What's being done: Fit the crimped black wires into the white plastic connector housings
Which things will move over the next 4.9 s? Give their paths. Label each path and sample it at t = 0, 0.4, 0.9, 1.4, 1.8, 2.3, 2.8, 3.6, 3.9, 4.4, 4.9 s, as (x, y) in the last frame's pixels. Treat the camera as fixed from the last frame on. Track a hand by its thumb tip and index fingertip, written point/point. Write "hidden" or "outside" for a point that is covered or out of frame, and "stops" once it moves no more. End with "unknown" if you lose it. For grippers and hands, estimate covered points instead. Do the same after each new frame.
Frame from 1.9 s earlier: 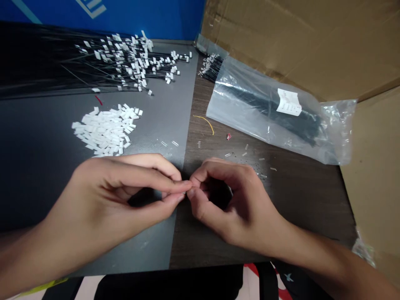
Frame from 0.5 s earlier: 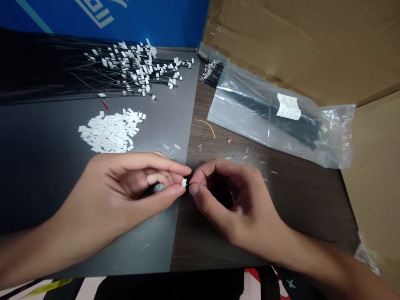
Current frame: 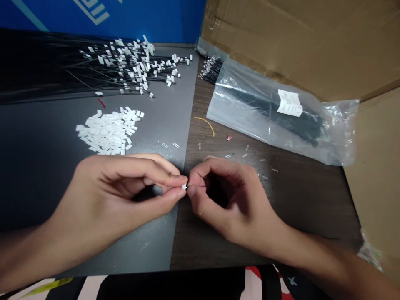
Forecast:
white plastic connector housing: (184, 187) (184, 188) (184, 187) (183, 187) (185, 186) (178, 179) (178, 176) (179, 179) (182, 180) (181, 178) (180, 175)
crimped black wire: (197, 186) (196, 186) (196, 187) (195, 187) (196, 187) (186, 183) (185, 181) (185, 188) (234, 252) (241, 258) (242, 257)
left hand: (189, 189)/(184, 194) (181, 190)/(181, 199) (186, 191)/(182, 198) (182, 190)/(183, 195) (181, 190)/(189, 192) (180, 184)/(184, 183) (181, 181)/(184, 180) (184, 185)/(189, 184) (182, 188)/(189, 187) (183, 184)/(187, 182) (180, 176)/(188, 183)
right hand: (187, 197)/(195, 202) (188, 192)/(194, 204) (189, 191)/(194, 205) (188, 189)/(191, 203) (186, 190)/(191, 202) (186, 185)/(189, 193) (190, 183)/(182, 188) (186, 197)/(177, 201) (175, 202)/(186, 207) (184, 196)/(192, 203) (189, 188)/(194, 198)

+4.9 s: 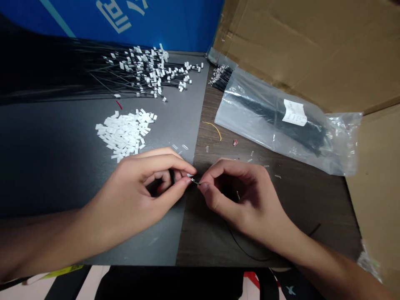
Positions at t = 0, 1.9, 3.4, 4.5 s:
white plastic connector housing: (189, 175) (183, 202) stops
crimped black wire: (248, 254) (257, 256) (196, 184) (194, 184)
left hand: (189, 177)/(196, 183) (186, 181)/(187, 197) (189, 177)/(194, 191) (188, 181)/(191, 189)
right hand: (198, 188)/(203, 197) (199, 186)/(198, 197) (191, 188)/(196, 192) (195, 188)/(196, 193)

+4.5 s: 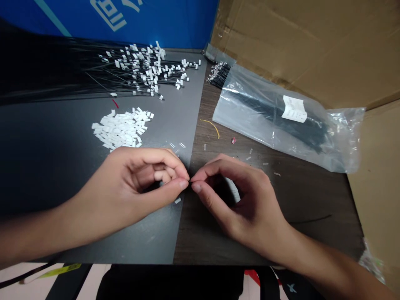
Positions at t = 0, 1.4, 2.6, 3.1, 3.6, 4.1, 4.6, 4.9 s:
left hand: (185, 179)/(187, 187) (186, 180)/(194, 185) (189, 188)/(186, 189) (192, 189)/(191, 184) (190, 182)/(184, 181) (196, 185)/(194, 179) (188, 172)/(181, 178) (193, 182)/(186, 191)
right hand: (191, 186)/(192, 191) (189, 188)/(193, 193) (193, 183)/(194, 191) (194, 180)/(193, 190) (189, 186)/(188, 186) (183, 190)/(187, 199) (182, 191)/(184, 198) (181, 190)/(186, 194)

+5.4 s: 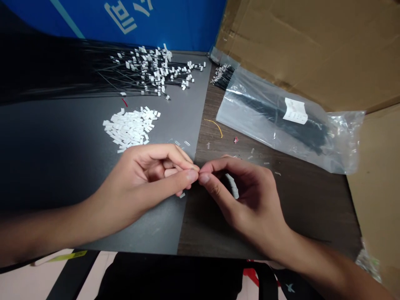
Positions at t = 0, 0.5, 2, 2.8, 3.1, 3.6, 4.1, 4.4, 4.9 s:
white plastic connector housing: (182, 196) hidden (194, 174) (195, 178) (195, 178) (195, 181) stops
crimped black wire: (199, 173) (206, 162) (198, 178) (199, 180) stops
left hand: (200, 177)/(195, 184) (183, 187)/(192, 199) (200, 182)/(203, 177) (200, 182)/(205, 181) (199, 182)/(204, 180) (190, 180)/(209, 187) (193, 180)/(207, 185) (195, 181)/(210, 186) (199, 181)/(211, 185)
right hand: (194, 175)/(195, 183) (208, 163)/(205, 167) (192, 188)/(200, 190) (194, 190)/(201, 191) (197, 189)/(201, 191) (198, 191)/(203, 197) (193, 196)/(200, 196) (194, 201)/(203, 199) (193, 195)/(201, 199)

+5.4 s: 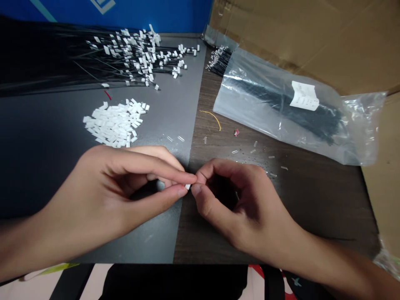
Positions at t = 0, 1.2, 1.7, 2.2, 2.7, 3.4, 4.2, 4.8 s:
left hand: (187, 183)/(202, 189) (185, 184)/(197, 190) (184, 186)/(195, 190) (187, 187)/(196, 193) (186, 184)/(193, 192) (188, 182)/(198, 185) (190, 184)/(198, 190) (191, 189)/(197, 195)
right hand: (188, 202)/(197, 203) (187, 201)/(191, 197) (185, 201)/(193, 200) (186, 202)/(197, 203) (185, 198)/(195, 200) (184, 200)/(188, 196) (188, 204)/(197, 199) (188, 201)/(196, 200)

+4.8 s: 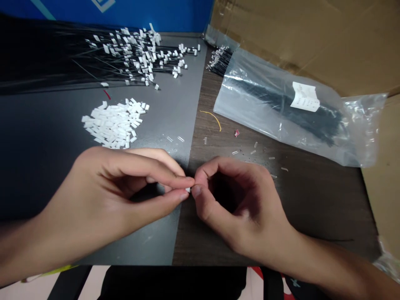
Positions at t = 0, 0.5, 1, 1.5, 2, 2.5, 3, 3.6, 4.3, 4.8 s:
white plastic connector housing: (188, 190) (187, 186) (185, 182) (187, 180) (189, 193) (188, 191) (185, 192) (187, 178) (185, 182) (185, 187)
crimped black wire: (195, 186) (194, 186) (193, 179) (195, 183) (196, 189) (195, 188) (193, 189) (193, 178) (190, 184) (188, 188)
left hand: (190, 190)/(197, 197) (189, 192)/(194, 197) (183, 181)/(200, 189) (186, 177)/(197, 177) (186, 189)/(185, 201) (186, 188)/(189, 201) (187, 191)/(181, 209) (189, 179)/(195, 182) (195, 193)/(193, 187) (192, 199)/(178, 197)
right hand: (187, 202)/(195, 202) (185, 203)/(193, 201) (176, 197)/(187, 194) (184, 199)/(191, 198) (184, 206)/(199, 210) (188, 206)/(198, 209) (186, 203)/(195, 207) (175, 188)/(188, 187) (180, 191)/(186, 193) (176, 195)/(184, 194)

